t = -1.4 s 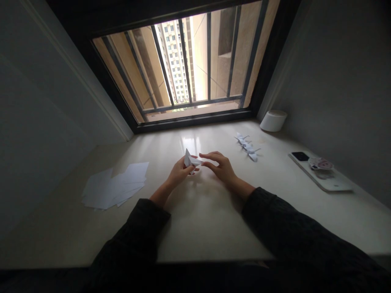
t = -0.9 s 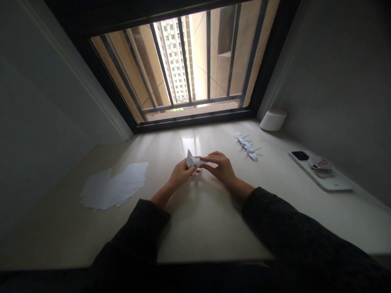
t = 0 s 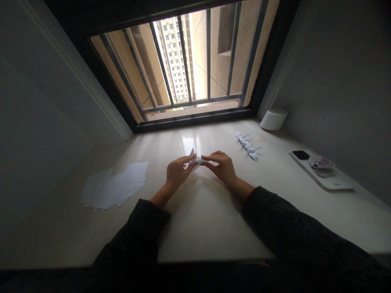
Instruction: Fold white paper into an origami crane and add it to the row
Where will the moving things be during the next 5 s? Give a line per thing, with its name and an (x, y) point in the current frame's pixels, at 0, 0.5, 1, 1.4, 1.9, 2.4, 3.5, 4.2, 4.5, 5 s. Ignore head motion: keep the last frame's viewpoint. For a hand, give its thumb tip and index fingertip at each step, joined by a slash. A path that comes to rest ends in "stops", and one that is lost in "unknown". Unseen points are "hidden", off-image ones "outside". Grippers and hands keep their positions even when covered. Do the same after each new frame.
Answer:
left hand: (198, 165)/(197, 155) (196, 163)/(194, 153) (194, 161)/(192, 153) (194, 160)/(191, 148) (198, 166)/(199, 153) (197, 168)/(199, 154) (202, 171)/(202, 157) (203, 169)/(200, 155) (200, 164)/(199, 155) (200, 165)/(199, 156)

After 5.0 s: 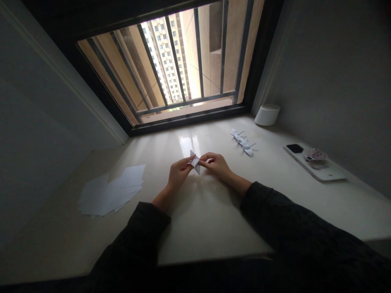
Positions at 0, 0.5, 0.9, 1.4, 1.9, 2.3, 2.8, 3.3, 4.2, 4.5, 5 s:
left hand: (197, 165)/(196, 156) (197, 164)/(187, 149) (197, 164)/(192, 153) (197, 164)/(192, 152) (197, 164)/(191, 151) (196, 165)/(194, 158) (193, 163)/(193, 159) (197, 164)/(192, 155) (195, 161)/(196, 162) stops
right hand: (198, 162)/(200, 162) (199, 162)/(195, 159) (199, 163)/(194, 160) (199, 165)/(193, 161) (199, 163)/(197, 160) (201, 162)/(201, 157) (200, 163)/(199, 159) (201, 157)/(199, 156) (198, 162)/(197, 154) (198, 162)/(196, 153) (198, 160)/(199, 166)

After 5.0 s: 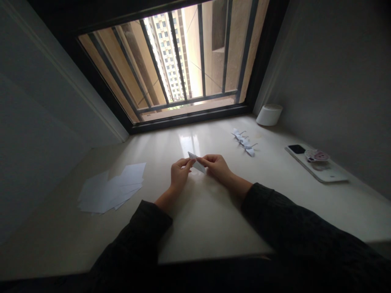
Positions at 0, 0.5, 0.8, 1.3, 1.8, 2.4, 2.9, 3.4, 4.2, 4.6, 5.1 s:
left hand: (195, 160)/(196, 160) (195, 159)/(196, 161) (191, 157)/(195, 157) (193, 157)/(194, 157) (189, 155)/(192, 156) (171, 148)/(175, 148) (192, 157)/(193, 157) (187, 153)/(192, 155) (197, 154)/(197, 158) stops
right hand: (199, 159)/(200, 165) (195, 165)/(200, 171) (194, 166)/(200, 172) (194, 166)/(199, 171) (193, 167)/(199, 173) (194, 166)/(198, 172) (194, 165)/(202, 173) (194, 164)/(197, 171) (198, 156)/(200, 167) (199, 156)/(200, 160) (200, 157)/(200, 154)

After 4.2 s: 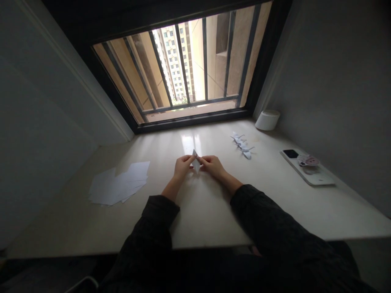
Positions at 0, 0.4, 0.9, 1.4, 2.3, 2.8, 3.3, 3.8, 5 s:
partly folded white origami paper: (195, 161) (197, 159) (196, 157) (197, 156) stops
left hand: (197, 155)/(197, 159) (197, 157)/(197, 158) (196, 156)/(196, 160) (195, 156)/(196, 157) (195, 156)/(194, 157) (193, 155)/(192, 155) (198, 159)/(195, 149) (198, 159)/(198, 155) (199, 158)/(198, 154)
right hand: (198, 157)/(199, 167) (199, 157)/(200, 161) (200, 158)/(200, 156) (198, 160)/(196, 154) (201, 158)/(199, 151) (200, 159)/(199, 151) (200, 162)/(198, 152) (199, 160)/(198, 153) (202, 156)/(201, 155)

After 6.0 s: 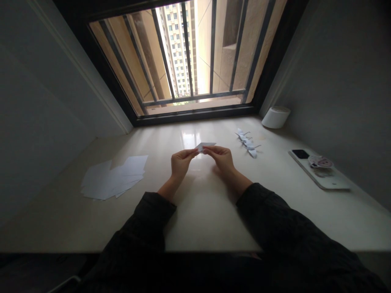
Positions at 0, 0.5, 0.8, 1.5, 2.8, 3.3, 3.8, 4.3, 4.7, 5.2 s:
left hand: (199, 153)/(197, 149) (199, 152)/(197, 149) (199, 154)/(198, 150) (199, 151)/(196, 148) (202, 153)/(197, 149) (200, 153)/(198, 148) (205, 156)/(200, 146) (203, 154)/(203, 157) (202, 152)/(203, 156) (203, 154)/(203, 151)
right hand: (204, 151)/(204, 147) (204, 151)/(204, 146) (204, 152)/(204, 145) (206, 149)/(207, 143) (205, 150)/(206, 145) (207, 149)/(207, 144) (209, 147)/(209, 143) (205, 151)/(206, 144) (209, 147)/(208, 143) (210, 148)/(207, 139)

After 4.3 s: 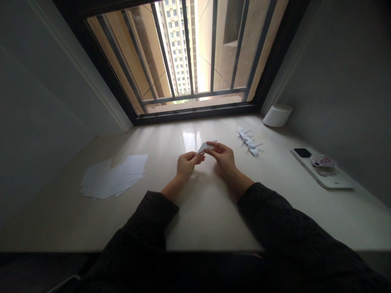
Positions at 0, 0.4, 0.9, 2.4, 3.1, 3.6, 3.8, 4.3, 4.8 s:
partly folded white origami paper: (205, 147) (205, 147) (208, 152) (201, 150) (200, 150) (198, 149) (198, 149) stops
left hand: (204, 153)/(204, 156) (203, 151)/(204, 155) (204, 153)/(204, 150) (200, 152)/(201, 147) (202, 152)/(202, 150) (202, 153)/(201, 150) (201, 153)/(200, 151) (199, 150)/(197, 150) (198, 150)/(196, 149)
right hand: (205, 150)/(207, 143) (209, 146)/(209, 142) (210, 147)/(207, 138) (203, 153)/(202, 150) (204, 151)/(204, 150) stops

